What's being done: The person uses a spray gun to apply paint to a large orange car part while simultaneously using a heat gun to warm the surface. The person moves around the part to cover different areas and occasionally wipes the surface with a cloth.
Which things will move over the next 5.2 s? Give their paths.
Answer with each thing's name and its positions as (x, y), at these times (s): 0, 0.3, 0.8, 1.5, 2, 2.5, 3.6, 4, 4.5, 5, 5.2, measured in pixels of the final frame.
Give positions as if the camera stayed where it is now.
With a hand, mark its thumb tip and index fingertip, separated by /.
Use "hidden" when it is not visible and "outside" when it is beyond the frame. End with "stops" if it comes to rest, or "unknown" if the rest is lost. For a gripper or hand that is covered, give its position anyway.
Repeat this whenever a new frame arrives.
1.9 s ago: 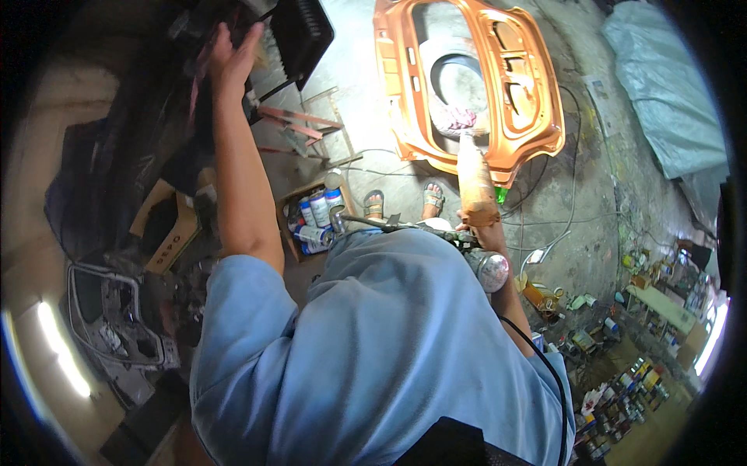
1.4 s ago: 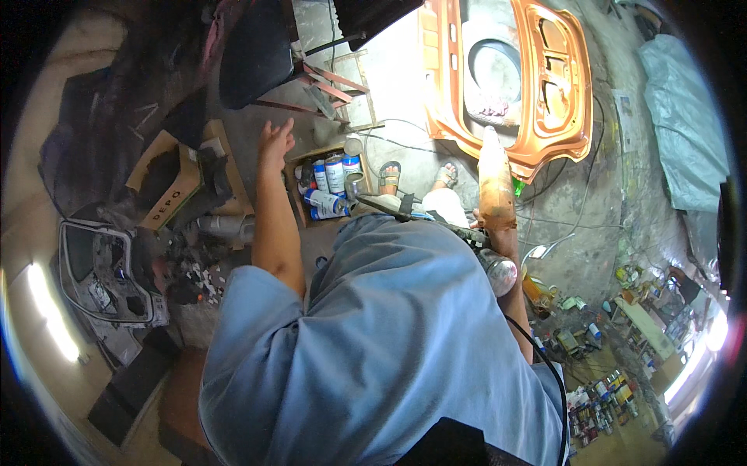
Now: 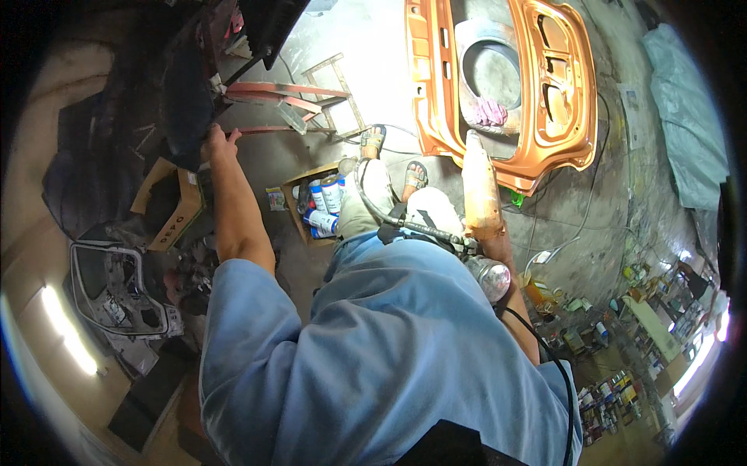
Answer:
orange heat gun: (482, 192) (468, 180) (470, 181) (479, 191) (470, 177) (440, 163) (434, 174) (435, 144) (445, 90) (432, 143) (422, 154)
paint spray gun with metal cup: (484, 271) (473, 264) (469, 264) (475, 268) (458, 254) (426, 248) (423, 249) (416, 230) (354, 140) (336, 106) (337, 113)
black floodlight on red stand: (271, 23) (273, 25) (286, 12) (276, 15) (248, 2) (263, 11) outside stops
left hand: (215, 123)/(216, 132) (213, 121)/(216, 128) (222, 127)/(229, 132) (217, 122)/(225, 126) (201, 99)/(208, 107) (203, 107)/(209, 113) (398, 214)/(397, 208) (389, 201)/(397, 193) (344, 136)/(351, 122) (324, 117)/(320, 117) (324, 125)/(319, 129)
right hand: (467, 224)/(467, 221) (457, 213)/(455, 210) (453, 217)/(460, 201) (464, 222)/(470, 204) (448, 207)/(458, 189) (418, 193)/(433, 172) (416, 204)/(427, 185) (423, 171)/(424, 161) (425, 121)/(430, 117) (407, 162)/(413, 163) (401, 174)/(408, 170)

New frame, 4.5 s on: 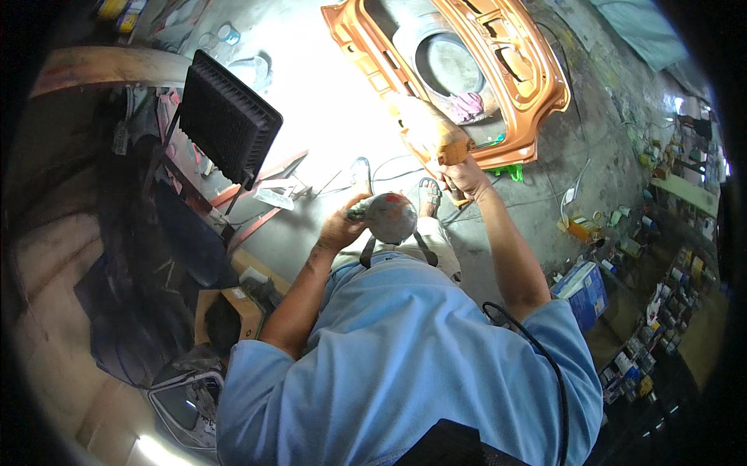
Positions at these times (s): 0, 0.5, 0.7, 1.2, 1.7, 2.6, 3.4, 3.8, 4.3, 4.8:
orange heat gun: (434, 130) (446, 182) (442, 194) (457, 200) (446, 192) (416, 148) (419, 166) (481, 209) (544, 206) (493, 203)
paint spray gun with metal cup: (383, 217) (345, 188) (348, 192) (358, 217) (329, 112) (322, 190) (340, 217) (344, 209) (350, 190) (323, 165)
left hand: (372, 219)/(371, 202) (341, 205)/(336, 204) (343, 210)/(340, 214) (349, 226)/(342, 230) (325, 132)/(325, 138) (320, 199)/(321, 207) (332, 223)/(331, 224) (339, 216)/(336, 224) (347, 201)/(343, 207) (325, 179)/(324, 180)
right hand: (433, 169)/(435, 163) (435, 211)/(440, 208) (434, 221)/(437, 213) (448, 226)/(449, 224) (442, 223)/(442, 214) (409, 172)/(407, 176) (413, 190)/(410, 192) (466, 222)/(468, 226) (527, 215)/(528, 221) (485, 223)/(487, 223)

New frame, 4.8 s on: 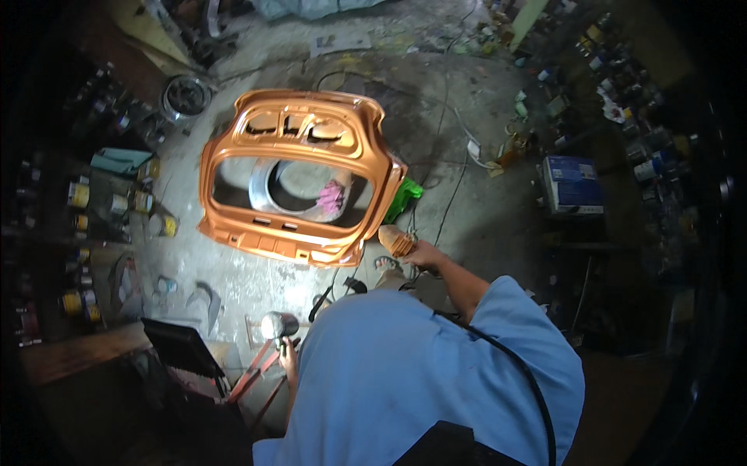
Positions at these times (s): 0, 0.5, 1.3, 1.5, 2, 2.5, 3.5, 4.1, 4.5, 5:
orange heat gun: (394, 241) (374, 212) (351, 229) (350, 236) (337, 257) (333, 257) (323, 246) (344, 254) (342, 278) (348, 300)
paint spray gun with metal cup: (279, 330) (285, 327) (281, 328) (284, 327) (284, 330) (286, 330) (281, 339) (246, 256) (237, 243) (203, 209)
left hand: (287, 337)/(290, 338) (292, 340)/(298, 338) (287, 338)/(294, 335) (287, 336)/(300, 336) (290, 340)/(301, 341) (290, 339)/(301, 339) (286, 348)/(296, 345) (254, 269)/(265, 270) (243, 250)/(255, 250) (212, 214)/(220, 212)
right hand: (403, 259)/(408, 257) (378, 242)/(377, 232) (366, 255)/(361, 251) (370, 264)/(364, 256) (360, 277)/(348, 263) (354, 276)/(350, 264) (338, 266)/(339, 255) (348, 282)/(347, 267) (347, 311)/(342, 298) (357, 322)/(352, 307)

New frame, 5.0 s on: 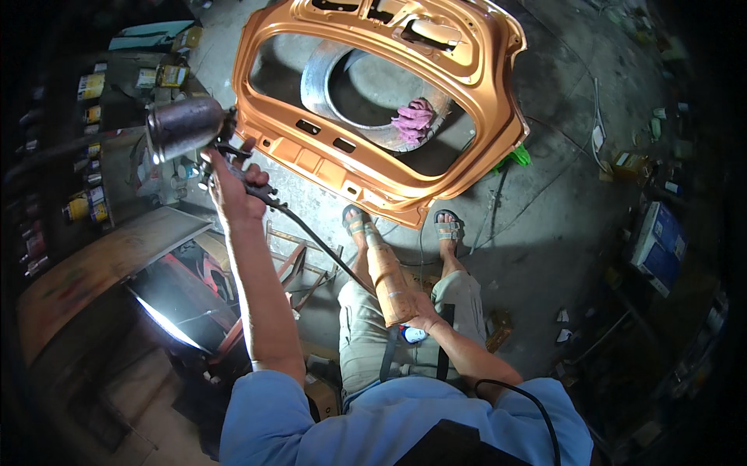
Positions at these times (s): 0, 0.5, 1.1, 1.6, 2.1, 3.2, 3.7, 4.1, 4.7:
orange heat gun: (390, 280) (406, 238) (392, 201) (410, 231) (430, 253) (359, 188) (397, 209) (433, 257) (446, 275)
paint spray gun with metal cup: (198, 137) (308, 93) (276, 84) (343, 94) (404, 123) (246, 73) (332, 52) (412, 75) (364, 225)
left hand: (210, 149)/(228, 138) (305, 103)/(319, 111) (277, 88)/(294, 95) (343, 102)/(352, 115) (402, 133)/(399, 142) (249, 79)/(263, 86) (330, 56)/(335, 72) (410, 86)/(405, 102) (357, 234)/(356, 225)
right hand: (390, 312)/(392, 290) (399, 257)/(408, 244) (386, 223)/(393, 213) (404, 250)/(411, 239) (422, 271)/(429, 262) (361, 209)/(362, 195) (394, 228)/(395, 216) (429, 278)/(430, 265) (442, 294)/(444, 281)

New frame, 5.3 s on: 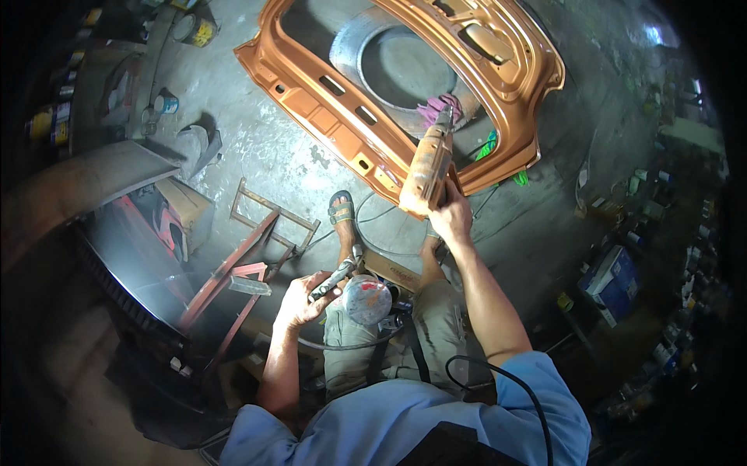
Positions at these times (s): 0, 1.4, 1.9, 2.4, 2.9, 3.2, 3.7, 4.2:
orange heat gun: (427, 167) (410, 135) (402, 131) (400, 130) (410, 131) (446, 151) (432, 144) (390, 114)
paint spray gun with metal cup: (356, 292) (355, 308) (345, 303) (345, 303) (346, 302) (347, 302) (347, 303) (342, 305)
left hand: (339, 293)/(333, 278) (334, 304)/(328, 286) (329, 305)/(322, 289) (329, 305)/(322, 290) (330, 303)/(323, 288) (332, 303)/(325, 286) (332, 304)/(325, 287) (328, 306)/(321, 292)
right hand: (424, 199)/(438, 184) (406, 171)/(425, 153) (399, 168)/(418, 147) (400, 166)/(416, 148) (410, 167)/(428, 148) (440, 181)/(455, 165) (428, 176)/(446, 163) (389, 151)/(407, 132)

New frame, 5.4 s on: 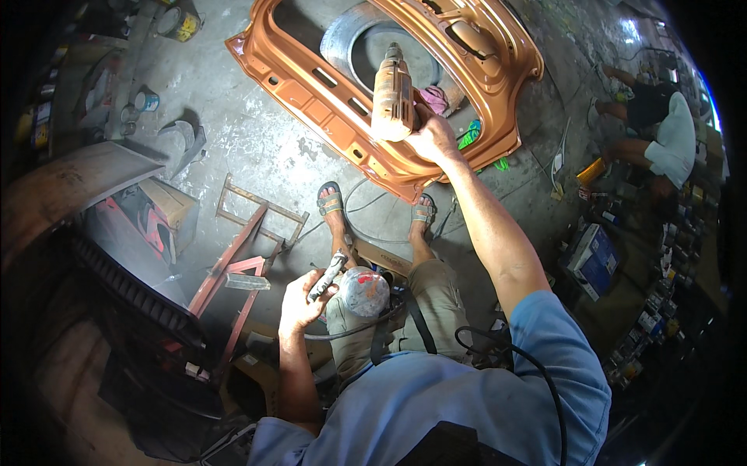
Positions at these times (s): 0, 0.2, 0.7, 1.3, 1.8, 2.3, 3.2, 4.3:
orange heat gun: (392, 97) (393, 93) (444, 121) (409, 110) (403, 107) (403, 107) (459, 146) (401, 119)
right hand: (395, 130)/(408, 113) (398, 126)/(410, 108) (440, 142)/(453, 132) (409, 143)/(417, 124) (405, 141)/(413, 122) (404, 141)/(413, 121) (449, 167)/(465, 157) (404, 151)/(413, 136)

